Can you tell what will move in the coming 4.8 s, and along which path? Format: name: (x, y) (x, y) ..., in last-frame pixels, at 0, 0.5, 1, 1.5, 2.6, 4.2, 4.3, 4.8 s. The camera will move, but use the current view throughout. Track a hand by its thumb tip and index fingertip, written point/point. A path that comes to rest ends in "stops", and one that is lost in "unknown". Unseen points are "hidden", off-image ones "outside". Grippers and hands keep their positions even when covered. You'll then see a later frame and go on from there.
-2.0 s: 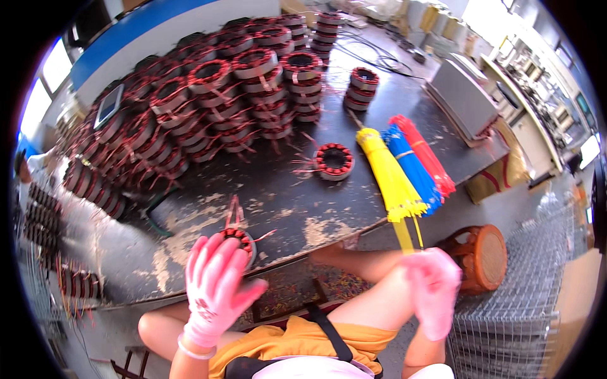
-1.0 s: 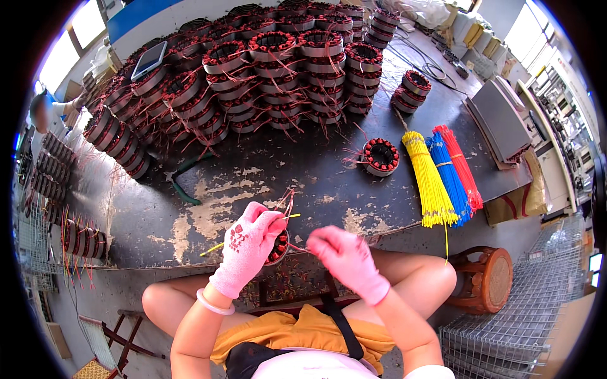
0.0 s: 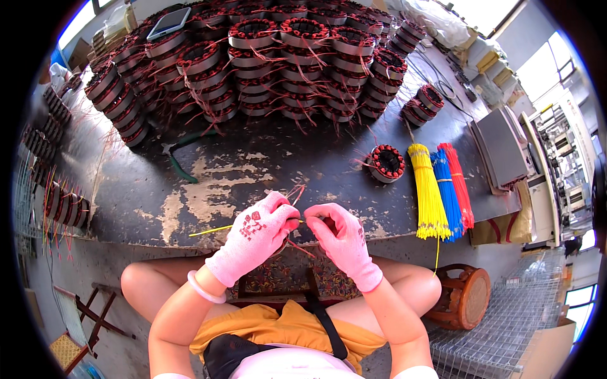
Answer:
stator ring with red copper windings: hidden hidden hidden hidden (272, 233) (263, 224) stops
yellow lead wire: (247, 226) (253, 227) (249, 228) (250, 230) (260, 237) (247, 229) stops
left hand: (290, 223)/(294, 214) (298, 230)/(298, 223) (296, 232)/(298, 224) (297, 234)/(298, 226) (308, 254)/(313, 244) (293, 238)/(297, 230) stops
right hand: (310, 221)/(309, 215) (306, 214)/(305, 214) (307, 233)/(302, 242) (309, 226)/(310, 231) (325, 245)/(328, 254) (305, 240)/(303, 238) (310, 241)/(306, 239) (309, 228)/(302, 243)

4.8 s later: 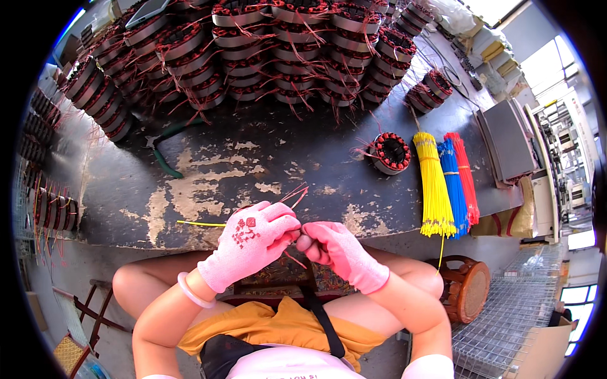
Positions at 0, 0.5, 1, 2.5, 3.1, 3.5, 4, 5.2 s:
stator ring with red copper windings: (254, 226) (255, 232) (255, 238) (250, 233) (252, 234) (255, 235) (259, 236) (252, 222)
blue lead wire: hidden hidden hidden hidden (458, 197) (260, 227) (237, 226) (236, 220)
left hand: (288, 238)/(293, 230) (288, 234)/(291, 229) (267, 216)/(271, 202) (258, 206)/(262, 193) (262, 209)/(266, 192) (313, 246)/(337, 234) (269, 214)/(275, 201) (290, 227)/(290, 218)
right hand: (305, 225)/(297, 242) (330, 229)/(338, 228) (288, 226)/(303, 229) (454, 223)/(457, 225) (472, 233)/(471, 234) (366, 247)/(365, 231) (293, 216)/(292, 213) (304, 228)/(304, 210)

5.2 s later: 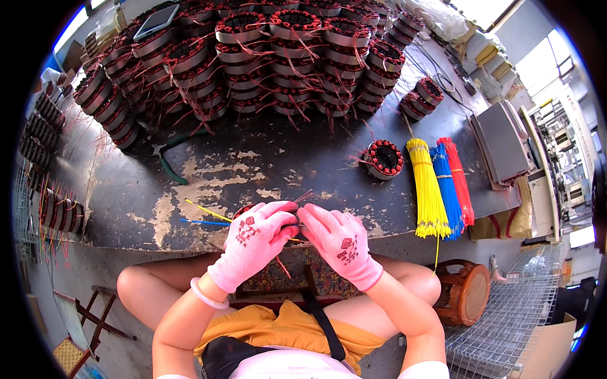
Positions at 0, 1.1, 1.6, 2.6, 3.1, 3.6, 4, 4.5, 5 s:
blue lead wire: (239, 224) (239, 224) (241, 224) (240, 226) (241, 225) (238, 225) (240, 226) (241, 224) (252, 228)
left hand: (290, 230)/(290, 222) (290, 232)/(292, 224) (291, 234)/(293, 226) (289, 236)/(292, 228) (289, 237)/(291, 231) (289, 236)/(291, 229) (288, 237)/(290, 228) (293, 230)/(291, 225) (262, 212)/(267, 194)
right hand: (304, 232)/(303, 214) (303, 228)/(305, 218) (302, 228)/(307, 230) (306, 239)/(306, 225) (308, 239)/(310, 216) (310, 238)/(310, 226) (304, 233)/(306, 228) (312, 231)/(314, 228) (299, 227)/(288, 215)

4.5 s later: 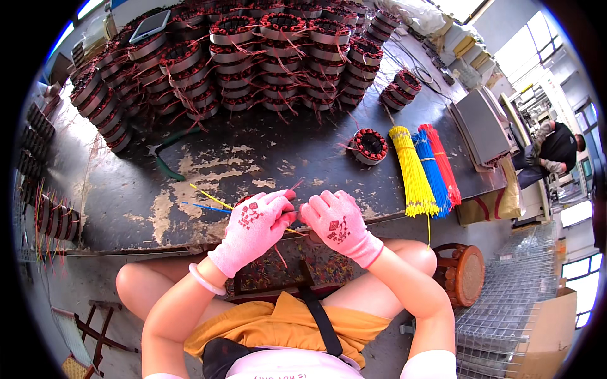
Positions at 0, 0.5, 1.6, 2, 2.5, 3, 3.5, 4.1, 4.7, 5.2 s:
stator ring with red copper windings: (254, 216) (256, 221) (248, 220) (253, 220) (270, 214) (270, 214) (263, 219) hidden hidden hidden
yellow lead wire: (244, 212) (244, 212) (232, 212) (238, 213) (256, 204) stops
red lead wire: hidden hidden (436, 162) (445, 165) (287, 207) (234, 212) (238, 206) (249, 210) stops
left hand: (289, 216)/(286, 212) (258, 201)/(262, 184) (246, 192)/(245, 180) (250, 193)/(250, 181) (356, 238)/(369, 216) (262, 198)/(267, 181) (274, 209)/(277, 200) (290, 216)/(288, 208) stops
right hand: (307, 217)/(309, 214) (294, 214)/(283, 202) (449, 187)/(453, 190) (462, 192)/(463, 197) (385, 243)/(398, 232) (278, 200)/(275, 201) (302, 209)/(300, 202) (296, 199)/(295, 198) (298, 219)/(295, 218) (292, 207)/(299, 204)

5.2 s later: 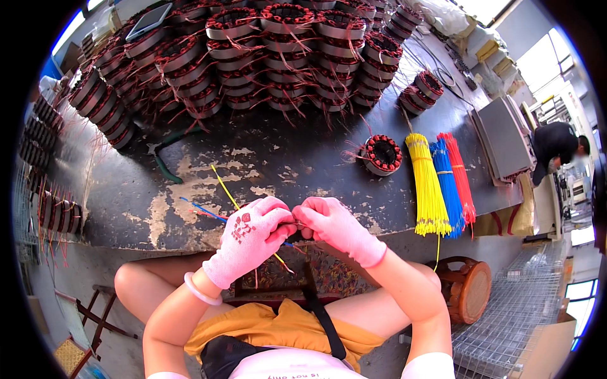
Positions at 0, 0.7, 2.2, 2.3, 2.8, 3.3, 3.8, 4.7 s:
right hand: (291, 220)/(300, 216) (302, 231)/(304, 224) (338, 239)/(344, 245) (325, 246)/(336, 243) (302, 245)/(305, 242) (303, 234)/(309, 230) (305, 240)/(308, 227) (306, 235)/(293, 219)

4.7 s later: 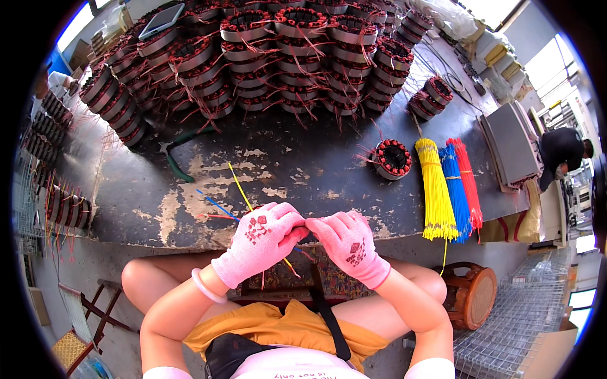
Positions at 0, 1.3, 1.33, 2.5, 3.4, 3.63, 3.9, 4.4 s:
stator ring with red copper windings: hidden (269, 226) (269, 223) (257, 201) (250, 196) stops
yellow lead wire: (259, 223) (255, 219) (255, 217) (242, 192) stops
blue lead wire: (252, 228) (254, 223) (253, 218) (238, 194) (237, 189) (240, 191) (239, 195) (238, 196)
red lead wire: (259, 222) (252, 220) (254, 218) (243, 193) (237, 189) (241, 191) stops
green-handled cutting pliers: (176, 153) (176, 153) (176, 153) (336, 199) (317, 209) (323, 209) (323, 219) (320, 213)
left hand: (300, 232)/(299, 225) (275, 221)/(282, 203) (276, 220)/(283, 203) (268, 204)/(264, 176) (247, 226)/(260, 175) (251, 225)/(256, 172) stops
right hand: (317, 235)/(305, 218) (184, 358)/(156, 321) (182, 359)/(154, 320) (337, 216)/(320, 206) (314, 208)/(306, 226) (322, 207)/(312, 223) (326, 219)/(314, 234) (318, 209)/(309, 225)

